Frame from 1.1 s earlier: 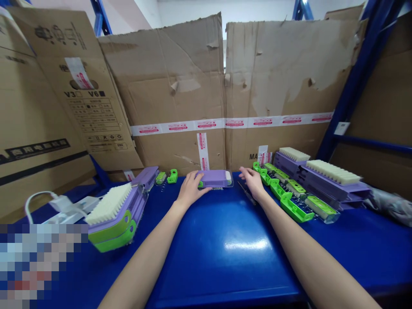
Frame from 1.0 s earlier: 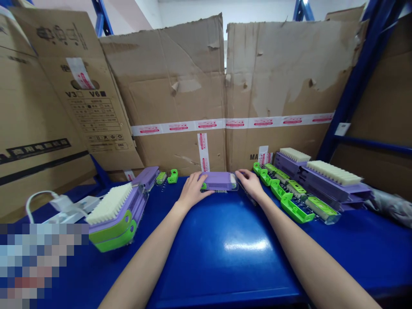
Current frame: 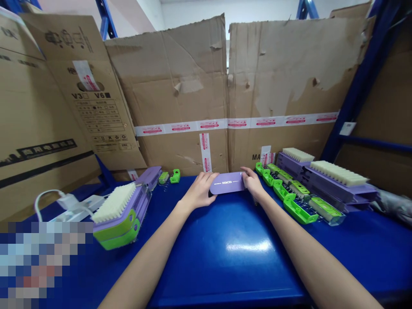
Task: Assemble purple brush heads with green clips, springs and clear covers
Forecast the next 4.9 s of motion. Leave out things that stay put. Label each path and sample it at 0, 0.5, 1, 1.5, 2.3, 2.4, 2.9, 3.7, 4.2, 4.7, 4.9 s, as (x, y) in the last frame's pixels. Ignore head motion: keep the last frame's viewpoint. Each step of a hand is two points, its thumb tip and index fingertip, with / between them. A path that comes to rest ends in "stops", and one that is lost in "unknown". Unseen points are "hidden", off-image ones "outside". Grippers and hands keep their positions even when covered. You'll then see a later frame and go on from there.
purple brush body: (227, 183) (226, 182) (230, 184) (234, 174) (232, 177) (232, 177) (232, 174) (223, 172) stops
green end clip: hidden hidden (210, 189) (203, 185) stops
small flat green plate: hidden hidden hidden hidden hidden hidden (195, 145) (226, 171) (235, 173) (239, 175) (240, 176)
metal coil spring: hidden hidden hidden hidden hidden hidden (191, 159) (200, 163) (207, 167) (207, 170) (208, 172)
left hand: (215, 194)/(221, 174) (213, 192)/(218, 175) (212, 193)/(223, 175) (204, 188)/(202, 174) (210, 188)/(212, 177) (214, 187)/(214, 182) (190, 168)/(186, 169) (203, 175)/(203, 169) (209, 170)/(212, 166) (212, 173)/(213, 168) (212, 175)/(214, 170)
right hand: (243, 173)/(238, 168) (237, 170)/(239, 172) (239, 169)/(243, 173) (246, 164)/(247, 171) (244, 166)/(246, 173) (244, 166)/(246, 173) (247, 166)/(248, 170) (233, 175)/(237, 182) (236, 167)/(232, 169) (238, 170)/(235, 172) (239, 171)/(235, 173)

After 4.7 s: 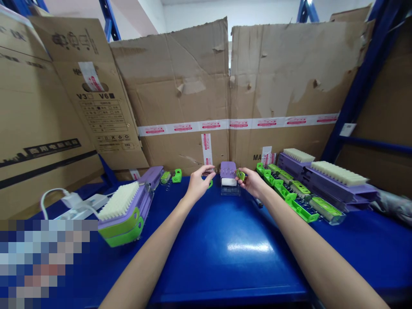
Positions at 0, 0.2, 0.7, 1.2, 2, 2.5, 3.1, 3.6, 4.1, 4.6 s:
small flat green plate: (241, 175) (241, 176) (242, 175) (243, 176) (231, 176) (223, 175) hidden hidden hidden hidden
metal coil spring: (209, 170) (210, 172) (212, 174) (192, 170) (188, 178) (185, 183) (192, 182) hidden hidden hidden
left hand: (214, 173)/(215, 168) (214, 174)/(215, 170) (211, 172)/(210, 179) (192, 171)/(187, 177) (207, 175)/(199, 176) (218, 179)/(214, 181) (187, 177)/(188, 177) (190, 179)/(192, 179) (195, 183)/(195, 185) (208, 182)/(207, 182)

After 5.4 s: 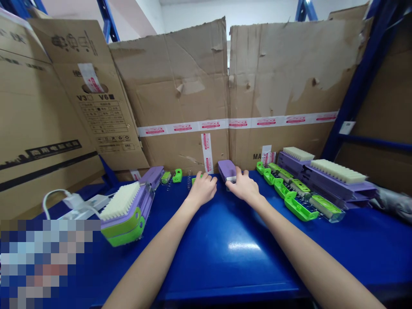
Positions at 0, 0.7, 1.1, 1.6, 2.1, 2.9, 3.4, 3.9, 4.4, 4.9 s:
purple brush body: (227, 168) (224, 168) (224, 169) (224, 169) (223, 170) (226, 178) (226, 178) (226, 177) (226, 178) (222, 175)
green end clip: (207, 182) (207, 182) (207, 182) (207, 182) (209, 184) (198, 177) stops
clear plastic cover: hidden (222, 184) (196, 168) (195, 180) (193, 179) (190, 176) stops
white rounded insert block: (230, 179) (225, 180) (221, 180) (221, 180) (218, 181) (216, 182) (217, 178) (214, 183) stops
left hand: (215, 185)/(214, 183) (228, 190)/(223, 186) (198, 172)/(196, 166) (191, 182)/(195, 176) (214, 182)/(209, 172) (215, 186)/(220, 173) (215, 184)/(219, 170) (214, 188)/(212, 180) (214, 188)/(209, 180) (215, 187)/(211, 177)
right hand: (229, 181)/(236, 168) (227, 172)/(231, 164) (228, 177)/(229, 168) (225, 181)/(225, 170) (228, 183)/(223, 169) (233, 184)/(229, 165) (234, 184)/(228, 166) (232, 185)/(222, 168) (232, 185)/(222, 168) (246, 183)/(248, 177)

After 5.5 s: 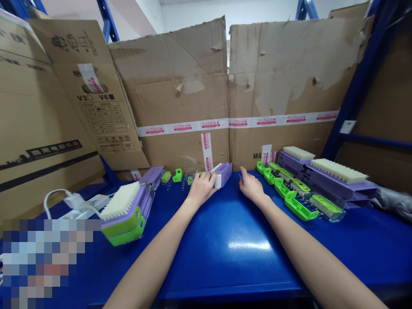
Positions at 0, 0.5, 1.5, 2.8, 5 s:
right hand: (242, 180)/(241, 167) (243, 187)/(238, 178) (233, 176)/(227, 173) (241, 173)/(239, 169) unknown

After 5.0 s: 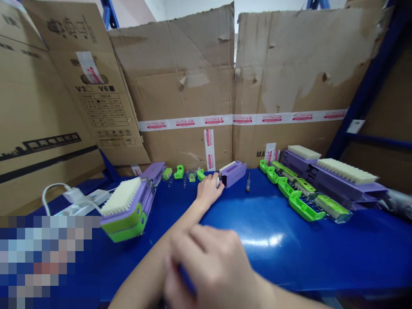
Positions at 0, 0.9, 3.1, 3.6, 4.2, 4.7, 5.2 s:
white rounded insert block: (218, 181) (218, 180) (190, 166) (193, 167) (196, 167) stops
left hand: (220, 182)/(219, 177) (221, 181)/(216, 175) (192, 170)/(188, 164) (194, 171)/(191, 165) (194, 171)/(193, 166) (193, 170)/(192, 167) (196, 170)/(195, 170)

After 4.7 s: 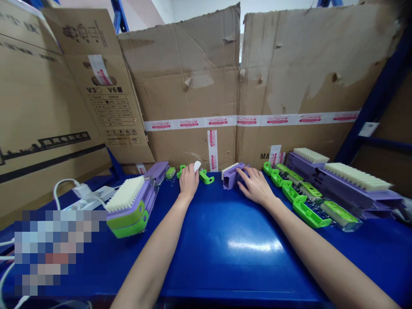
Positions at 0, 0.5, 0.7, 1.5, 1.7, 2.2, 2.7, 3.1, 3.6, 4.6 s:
white rounded insert block: (197, 167) (199, 168) (199, 169) (203, 173) (204, 174) stops
left hand: (196, 171)/(195, 167) (199, 170)/(197, 170) (199, 170)/(197, 171) (203, 175)/(200, 175) (205, 176)/(201, 175) (187, 176)/(188, 173) (196, 181)/(195, 179) (194, 181)/(195, 179) (196, 181)/(196, 181) (196, 171)/(196, 171)
right hand: (240, 182)/(237, 169) (240, 182)/(237, 170) (240, 182)/(237, 170) (242, 183)/(239, 171) (242, 183)/(240, 171) (246, 181)/(245, 170) (247, 182)/(247, 174) stops

